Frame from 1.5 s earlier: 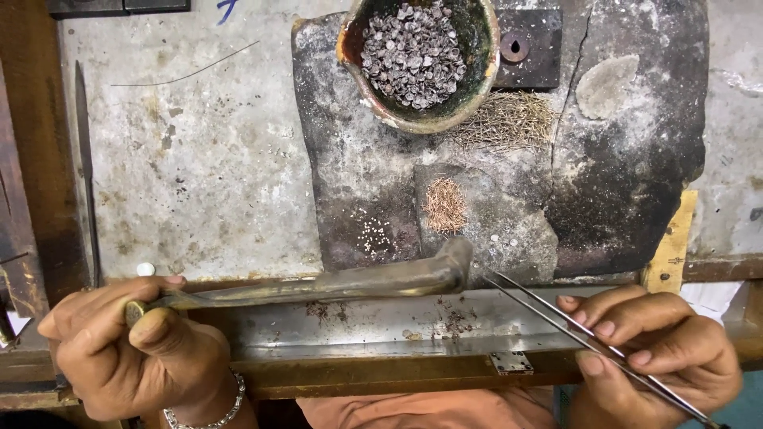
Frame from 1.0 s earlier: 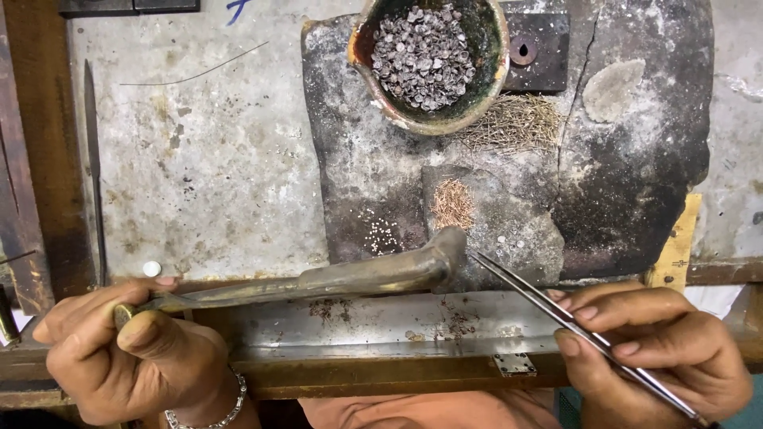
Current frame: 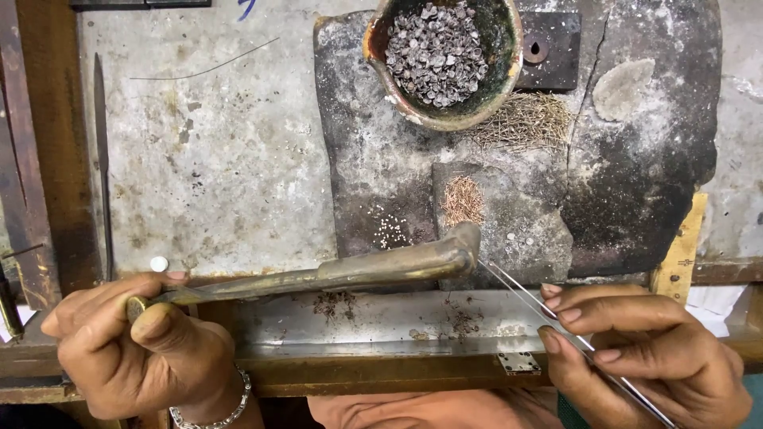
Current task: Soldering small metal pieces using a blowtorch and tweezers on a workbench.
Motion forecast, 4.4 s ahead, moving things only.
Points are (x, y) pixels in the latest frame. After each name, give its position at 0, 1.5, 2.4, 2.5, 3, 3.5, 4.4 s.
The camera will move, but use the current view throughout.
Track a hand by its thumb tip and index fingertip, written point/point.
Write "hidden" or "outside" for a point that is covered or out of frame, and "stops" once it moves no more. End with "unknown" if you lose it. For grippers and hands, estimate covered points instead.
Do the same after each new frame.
brass blowtorch: (324, 275) (382, 284) (376, 279) (377, 279) (373, 283) (363, 288) (374, 288)
steel tweezers: (584, 347) (615, 344) (611, 337) (612, 337) (606, 335) stops
left hand: (149, 305)/(135, 299) (226, 298)/(210, 287) (223, 298)/(206, 287) (222, 297)/(207, 287) (221, 300)/(203, 288) (211, 302)/(193, 291) (224, 302)/(208, 283)
right hand: (550, 344)/(604, 357) (599, 348)/(645, 366) (595, 339)/(640, 355) (593, 337)/(640, 354) (596, 335)/(637, 355) (594, 333)/(639, 353) (588, 334)/(632, 353)

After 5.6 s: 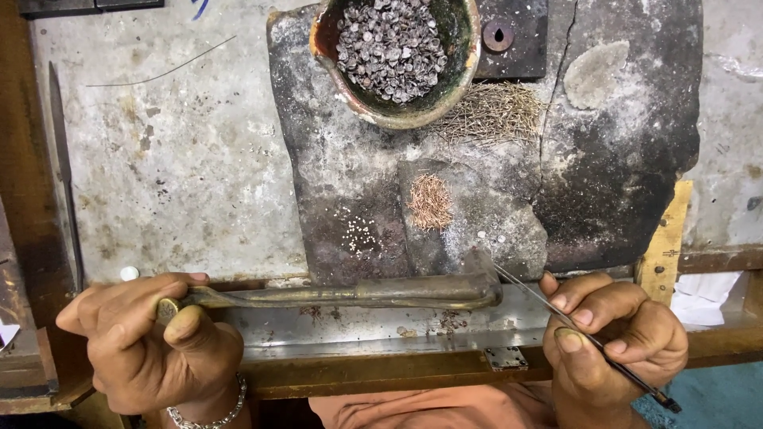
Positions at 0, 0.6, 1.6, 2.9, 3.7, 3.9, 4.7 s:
brass blowtorch: (346, 294) (318, 294) (348, 302) (328, 301) (350, 304) (340, 302) (306, 297)
left hand: (179, 316)/(170, 296) (151, 322)/(133, 309) (183, 322)/(173, 296) (159, 324)/(149, 303) (181, 320)/(174, 294) (171, 321)/(161, 299) (131, 326)/(129, 303)
right hand: (569, 333)/(613, 352) (571, 336)/(612, 352) (577, 339)/(619, 356) (579, 342)/(623, 360) (579, 343)/(622, 360) (578, 346)/(623, 360) (576, 374)/(624, 380)

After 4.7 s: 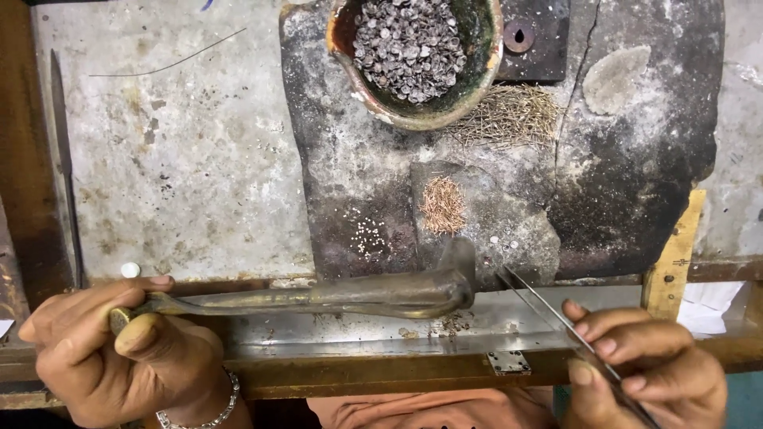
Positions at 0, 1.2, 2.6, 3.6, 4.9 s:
brass blowtorch: (312, 297) (302, 288) (362, 285) (351, 289) (359, 290)
steel tweezers: (589, 352) (595, 348) (604, 336) (594, 338) (591, 344)
left hand: (135, 324)/(132, 300) (120, 321)/(129, 309) (198, 306)/(185, 289) (185, 317)/(177, 290) (193, 314)/(182, 291)
right hand: (584, 380)/(634, 388) (576, 332)/(609, 348) (589, 334)/(633, 359) (577, 335)/(617, 359) (571, 342)/(612, 365)

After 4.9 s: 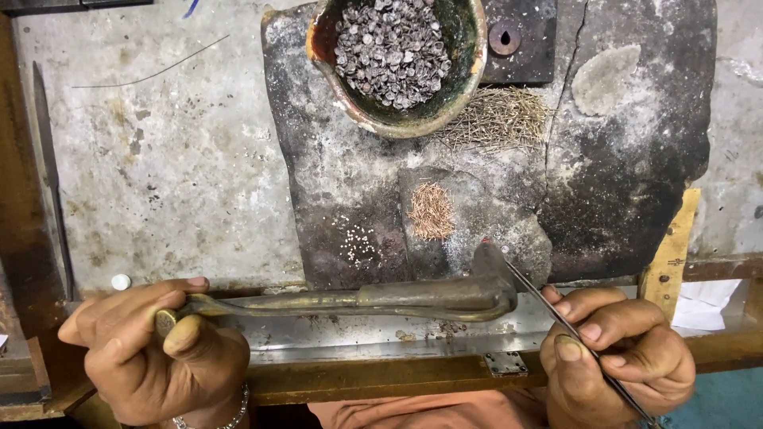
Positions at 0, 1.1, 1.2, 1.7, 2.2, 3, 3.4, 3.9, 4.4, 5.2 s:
brass blowtorch: (352, 299) (355, 300) (355, 300) (356, 300) (355, 299) (329, 299) (329, 297) (309, 297) (306, 294) (309, 289)
steel tweezers: (587, 349) (588, 353) (587, 354) (588, 351) (588, 350) (582, 346) (584, 349) (596, 341) (596, 336) (644, 292)
left hand: (181, 331)/(172, 305) (185, 328)/(173, 305) (184, 329)/(174, 304) (186, 328)/(177, 302) (185, 328)/(175, 304) (157, 330)/(149, 310) (156, 330)/(154, 302) (137, 336)/(127, 311) (133, 335)/(134, 303) (144, 329)/(142, 300)
right hand: (567, 347)/(608, 370) (561, 355)/(605, 369) (563, 359)/(606, 369) (564, 346)/(607, 370) (563, 345)/(608, 370) (565, 350)/(607, 367) (566, 351)/(608, 367) (575, 340)/(627, 357) (562, 329)/(604, 350) (640, 275)/(679, 303)

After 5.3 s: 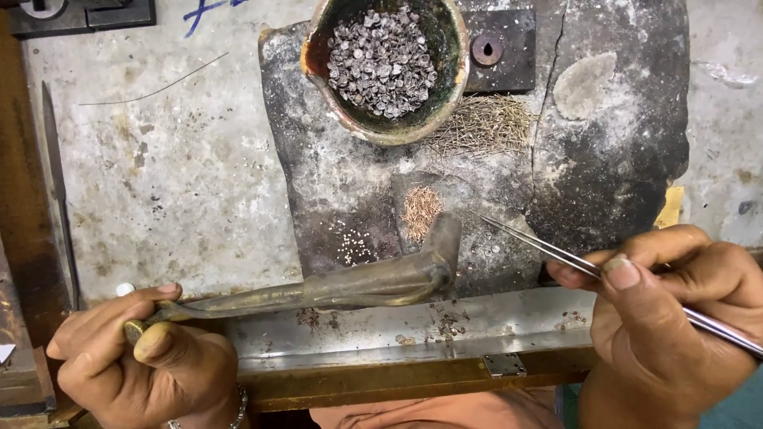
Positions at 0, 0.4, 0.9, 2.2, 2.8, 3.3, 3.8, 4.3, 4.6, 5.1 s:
brass blowtorch: (305, 293) (311, 293) (355, 293) (334, 300) (324, 294) (322, 293) (329, 292) (334, 286) stops
steel tweezers: (626, 285) (621, 315) (603, 331) (592, 335) (598, 334) (588, 336) (579, 338) (636, 305) (656, 246) (646, 263)
left hand: (147, 332)/(144, 305) (153, 332)/(143, 309) (193, 325)/(181, 305) (173, 332)/(161, 314) (167, 327)/(149, 312) (165, 325)/(149, 311) (173, 323)/(160, 308) stops
right hand: (625, 266)/(664, 294) (590, 303)/(644, 323) (584, 329)/(627, 350) (574, 331)/(617, 352) (575, 325)/(622, 348) (556, 326)/(604, 346) (559, 321)/(604, 353) (620, 290)/(662, 309) (648, 246)/(705, 241) (628, 267)/(700, 270)

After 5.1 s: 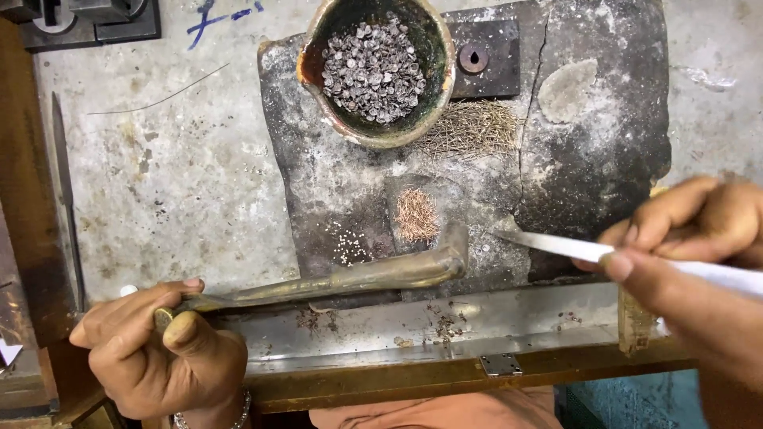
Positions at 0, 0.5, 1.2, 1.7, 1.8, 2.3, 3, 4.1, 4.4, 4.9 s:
brass blowtorch: (328, 282) (332, 287) (351, 293) (353, 292) (353, 290) (343, 294) (352, 290) stops
steel tweezers: (632, 259) (590, 327) (564, 330) (565, 337) (564, 336) (562, 334) (563, 336) stops
left hand: (178, 316)/(165, 309) (180, 316)/(165, 304) (199, 323)/(186, 305) (197, 319)/(189, 303) (199, 317)/(189, 301) (186, 325)/(171, 309) (196, 320)/(185, 307) stops
right hand: (615, 264)/(682, 264) (577, 321)/(617, 345) (553, 329)/(590, 363) (546, 331)/(588, 360) (548, 332)/(584, 360) stops

